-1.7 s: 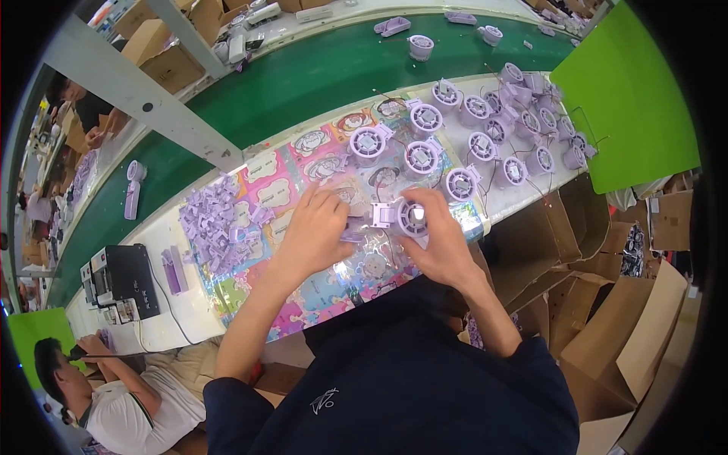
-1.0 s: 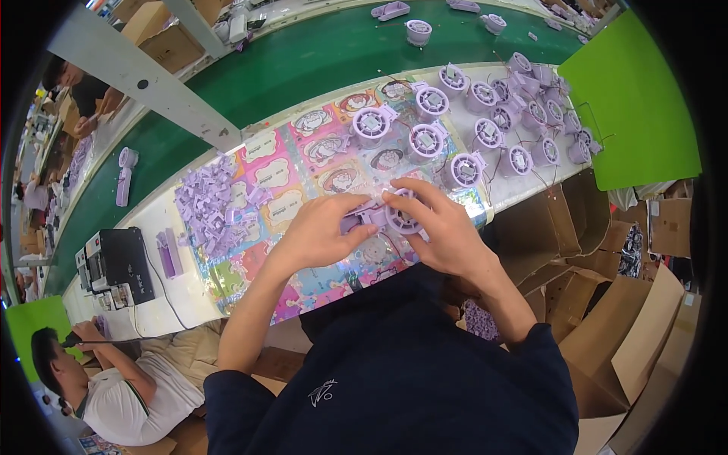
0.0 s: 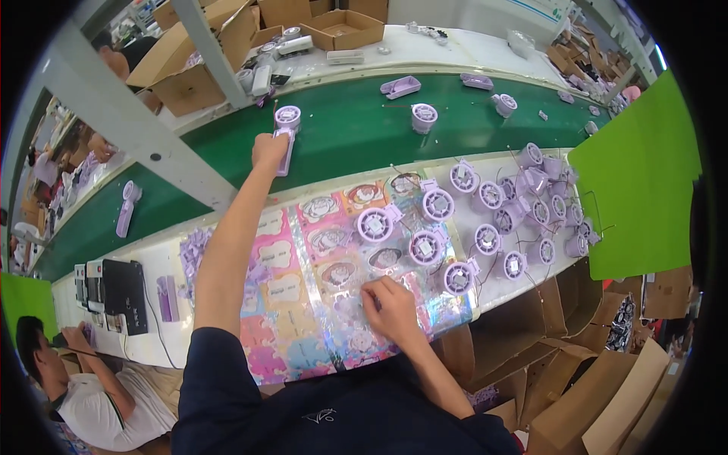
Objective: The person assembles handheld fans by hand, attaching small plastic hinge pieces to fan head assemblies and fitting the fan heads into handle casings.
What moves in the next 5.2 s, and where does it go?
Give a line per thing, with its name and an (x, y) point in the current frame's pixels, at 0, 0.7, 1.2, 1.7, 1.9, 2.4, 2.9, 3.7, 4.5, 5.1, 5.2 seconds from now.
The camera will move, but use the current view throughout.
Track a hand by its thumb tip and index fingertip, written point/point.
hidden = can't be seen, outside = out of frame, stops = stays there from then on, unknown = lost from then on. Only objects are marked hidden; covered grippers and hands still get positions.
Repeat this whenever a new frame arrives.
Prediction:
purple round fan head: (288, 116) (255, 127) stops
purple handle casing: (282, 152) (247, 162) stops
purple round fan head: (375, 224) (375, 224) (375, 224) (375, 224) (373, 221) (374, 309) (395, 317) (367, 329) (370, 319) (291, 123) (291, 122)
purple handle casing: (399, 86) (395, 82) (349, 100) (273, 264) (285, 299) (303, 309) (324, 328) (329, 335) (332, 324) (282, 159) (283, 157)
left hand: (284, 135)/(278, 140) (377, 104)/(386, 90) (350, 124)/(353, 114) (301, 294)/(301, 274) (306, 329)/(308, 307) (305, 318)/(326, 291) (318, 326)/(325, 302) (331, 344)/(336, 309) (348, 321)/(347, 297) (288, 142)/(276, 144) (286, 140)/(272, 138)
right hand: (366, 293)/(366, 289) (367, 296)/(367, 290) (367, 290)/(370, 286) (373, 266)/(377, 236) (370, 238)/(379, 206) (388, 319)/(377, 298) (390, 326)/(402, 301) (379, 336)/(354, 313) (383, 314)/(364, 291) (346, 266)/(344, 245) (345, 267)/(344, 247)

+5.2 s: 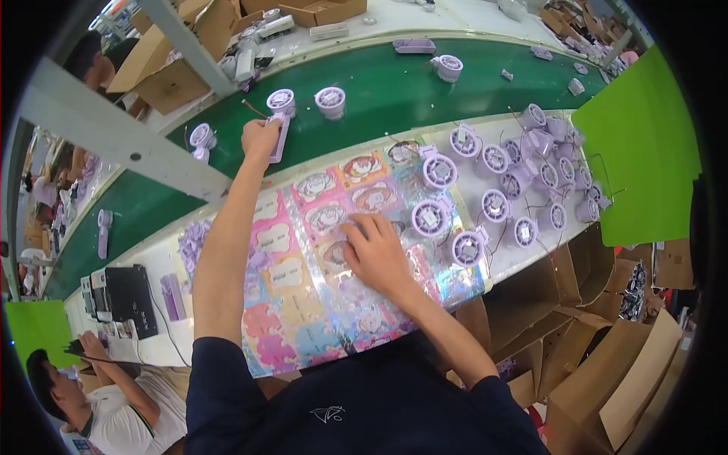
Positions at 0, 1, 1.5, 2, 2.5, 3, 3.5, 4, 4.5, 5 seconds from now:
purple round fan head: (281, 104) (227, 121) stops
purple handle casing: (276, 139) (232, 150) stops
purple round fan head: (330, 101) (318, 219) (315, 311) (317, 324) (310, 326) (305, 331) (288, 305) (289, 288) (286, 295) (282, 317)
purple handle casing: (414, 45) (414, 45) (414, 45) (414, 45) (414, 45) (414, 45) (414, 45) (353, 53) (285, 170) (292, 248)
small purple hinge piece: hidden (383, 233) (348, 263) (340, 278) (334, 296) (325, 296) (316, 294) (323, 299) (324, 286) (327, 267)
left hand: (278, 121)/(265, 122) (334, 223)/(329, 186) (340, 286)/(334, 259) (340, 300)/(332, 284) (324, 303)/(325, 291) (318, 302)/(319, 296) (297, 293)/(301, 286) (308, 301)/(309, 289) (308, 293)/(305, 281) (314, 276)/(311, 272)
right hand: (349, 244)/(346, 224) (377, 236)/(384, 215) (348, 271)/(349, 253) (340, 283)/(339, 267) (332, 306)/(329, 286) (326, 306)/(327, 292) (361, 131)/(349, 119) (363, 71)/(359, 58) (331, 169)/(324, 166) (375, 273)/(347, 261)

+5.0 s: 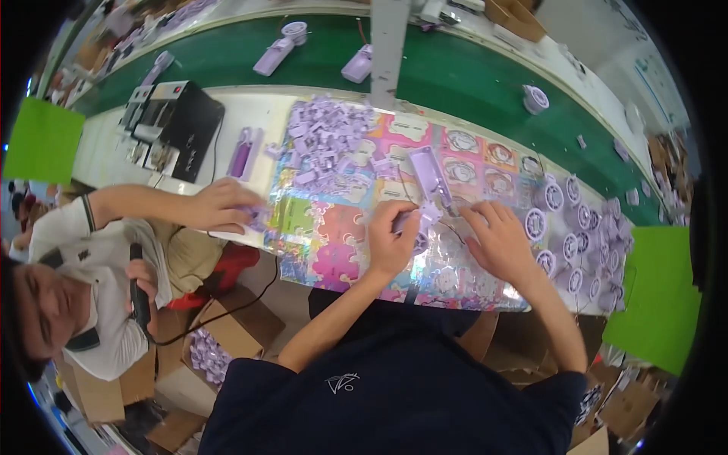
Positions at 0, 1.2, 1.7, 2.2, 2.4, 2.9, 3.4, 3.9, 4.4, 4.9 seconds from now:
purple round fan head: (415, 230) (460, 255) (467, 241) (473, 234) (469, 224) stops
purple handle casing with wiring: (255, 216) (255, 216) (257, 214) (307, 216) (339, 235) (370, 257) (380, 263) (424, 277) (442, 291) (443, 290)
small purple hinge piece: (430, 213) (481, 263) (469, 237) (464, 231) (456, 214) (443, 213) stops
left hand: (414, 214)/(410, 210) (257, 232)/(273, 196) (257, 228)/(254, 195) (288, 211)/(309, 189) (295, 205)/(358, 201) (324, 229)/(400, 225) (350, 249)/(410, 243) (421, 290)/(430, 238) (433, 294)/(452, 256) (434, 293)/(454, 255)
right hand: (468, 242)/(457, 217) (443, 261)/(464, 232) (451, 246)/(475, 214) (455, 241)/(479, 214) (454, 232)/(481, 203) (447, 229)/(475, 200) stops

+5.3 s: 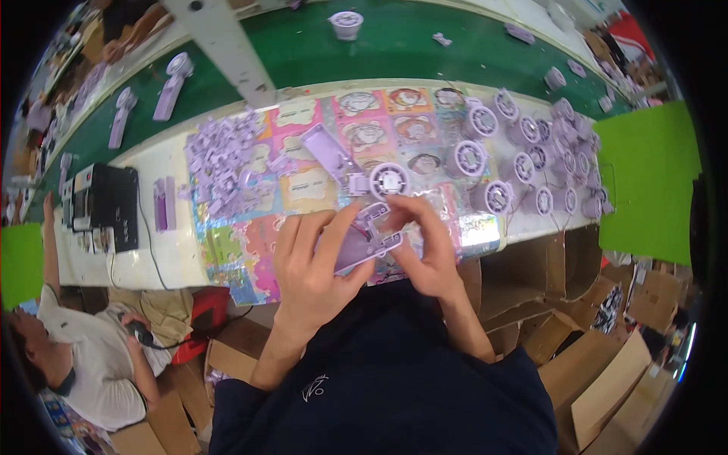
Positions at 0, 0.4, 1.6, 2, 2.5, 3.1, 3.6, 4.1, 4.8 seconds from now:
purple round fan head: (389, 182) (389, 182) (389, 182) (389, 182) (389, 182) (389, 182) (389, 182) (391, 181) (406, 187)
purple handle casing: (330, 155) (330, 155) (330, 155) (330, 155) (330, 155) (330, 155) (330, 155) (330, 155) (344, 169)
purple handle casing with wiring: (364, 239) (413, 245) (603, 262) hidden hidden hidden hidden hidden hidden
purple round fan head: (346, 25) (346, 25) (346, 25) (346, 25) (346, 25) (346, 25) (291, 29) (378, 100) (366, 97)
small purple hinge piece: (358, 183) (358, 183) (358, 183) (358, 183) (358, 183) (358, 183) (358, 183) (361, 183) (374, 183)
left hand: (359, 254)/(359, 206) (410, 252)/(425, 210) (443, 236)/(445, 234) (445, 238)/(447, 233) (448, 244)/(448, 239) (380, 75)/(377, 58) (313, 34)/(299, 21) (373, 126)/(396, 100) (325, 171)/(353, 154)
right hand: (386, 250)/(389, 201) (405, 270)/(410, 228) (614, 261)/(609, 255) (614, 212)/(610, 205) (614, 222)/(611, 216) (585, 270)/(585, 268) (456, 264)/(458, 259) (380, 209)/(406, 161) (381, 203)/(414, 169)

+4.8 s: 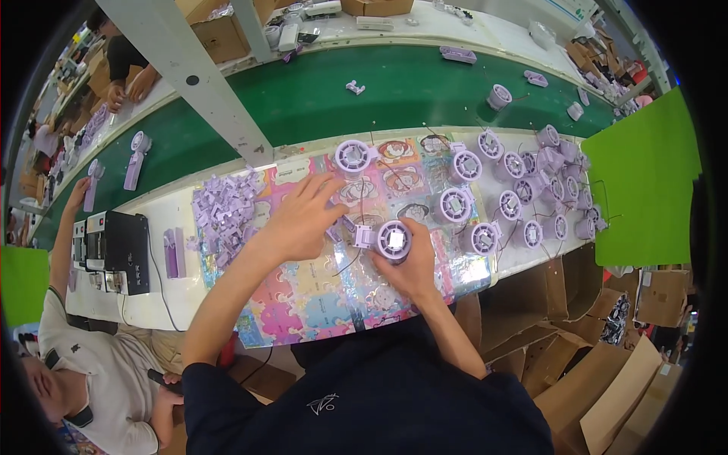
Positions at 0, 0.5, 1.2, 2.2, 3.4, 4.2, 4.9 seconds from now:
purple round fan head: (394, 239) (395, 243) (404, 251) (361, 69) (305, 77) stops
purple handle casing: (337, 225) (350, 236) (358, 240) (347, 102) (290, 112) stops
purple round fan head: (353, 157) (353, 157) (353, 157) (353, 157) (353, 157) (360, 163) (346, 241)
small purple hinge piece: (355, 86) (355, 86) (355, 86) (355, 86) (366, 227) stops
small purple hinge piece: (364, 237) (367, 240) (378, 243) (355, 83) (298, 94) stops
left hand: (320, 226)/(344, 210) (344, 251)/(350, 217) (362, 252)/(362, 226) (347, 92)/(338, 96) (366, 241)/(363, 212) (372, 174)/(364, 147) (359, 246)/(349, 217)
right hand: (373, 253)/(401, 219) (374, 252)/(398, 218) (383, 251)/(399, 218) (390, 242)/(399, 223) (383, 244)/(385, 220) (359, 243)/(374, 221) (369, 235)/(367, 217)

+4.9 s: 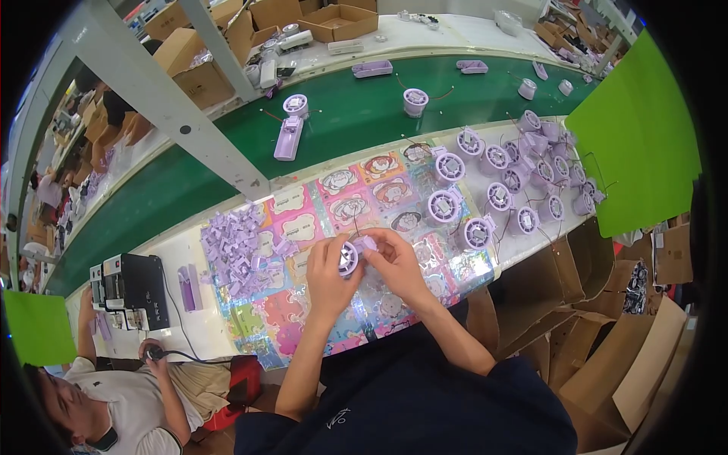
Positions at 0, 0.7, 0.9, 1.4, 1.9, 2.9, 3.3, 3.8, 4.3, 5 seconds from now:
purple round fan head: (346, 258) (341, 285) (341, 284) (339, 281) (337, 281) (336, 284) (339, 284) (373, 239) (375, 247) (376, 246)
small purple hinge piece: (366, 243) (357, 271) (358, 271) (351, 266) (345, 262) (347, 265) (348, 266) (371, 213) (376, 213) (378, 213)
purple handle casing: (372, 68) (372, 68) (372, 68) (372, 68) (372, 68) (372, 68) (372, 68) (372, 68) (372, 68) (294, 56)
left hand: (360, 261)/(346, 235) (351, 279)/(344, 271) (349, 277)/(344, 269) (342, 270)/(341, 268) (335, 265)/(337, 261) unknown
right hand: (367, 250)/(363, 232) (358, 279)/(353, 262) (358, 280)/(353, 264) (351, 275)/(348, 262) (350, 269)/(352, 262) (349, 276)/(354, 269) (352, 272)/(357, 269) (382, 206)/(379, 215) (386, 217)/(386, 223) (387, 216)/(387, 220)

